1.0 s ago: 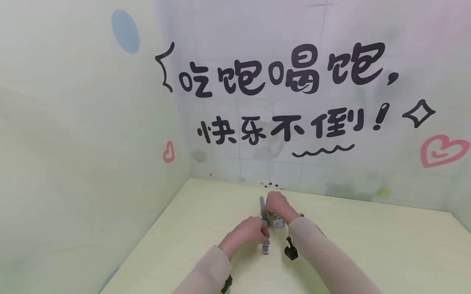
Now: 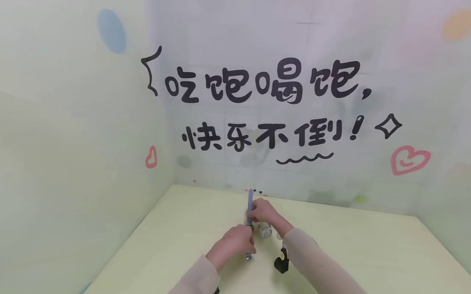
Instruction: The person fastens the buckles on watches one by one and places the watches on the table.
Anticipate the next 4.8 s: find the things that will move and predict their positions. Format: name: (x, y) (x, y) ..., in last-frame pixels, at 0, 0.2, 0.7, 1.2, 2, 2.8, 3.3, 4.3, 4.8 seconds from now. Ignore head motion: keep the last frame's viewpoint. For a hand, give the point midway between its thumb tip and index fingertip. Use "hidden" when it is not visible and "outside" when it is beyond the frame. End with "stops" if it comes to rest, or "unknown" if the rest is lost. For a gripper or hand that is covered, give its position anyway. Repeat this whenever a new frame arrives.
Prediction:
blue strap watch: (250, 225) (252, 223) (256, 217) (258, 215) (264, 213) (270, 208) (273, 208) (273, 211) (270, 217)
left hand: (247, 249) (248, 244) (251, 230) (253, 219) (243, 201) (256, 196) (256, 192) (261, 198) (267, 203)
right hand: (241, 214) (244, 211) (251, 203) (253, 201) (262, 198) (265, 206) (269, 205) (268, 205) (266, 201)

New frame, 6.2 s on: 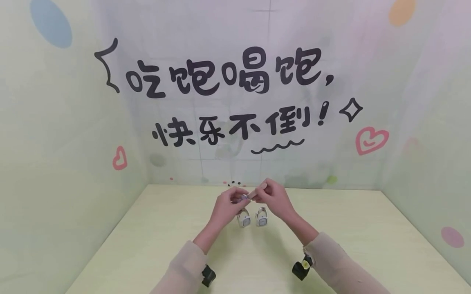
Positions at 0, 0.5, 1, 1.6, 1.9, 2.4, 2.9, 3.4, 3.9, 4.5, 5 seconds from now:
blue strap watch: (245, 198) (244, 202) (245, 200) (247, 200) (250, 203) (252, 205) (248, 203) (249, 205) stops
left hand: (242, 197) (240, 194) (241, 194) (242, 196) (245, 197) (248, 201) (243, 200) (246, 204) (248, 206) (241, 205) (236, 206)
right hand: (250, 191) (249, 190) (244, 193) (250, 190) (253, 189) (252, 195) (251, 203) (250, 205) (249, 207) (247, 204) (239, 207)

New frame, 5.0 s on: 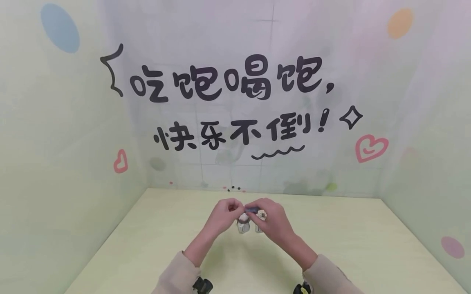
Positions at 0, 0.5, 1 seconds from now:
right hand: (240, 211) (243, 206) (246, 204)

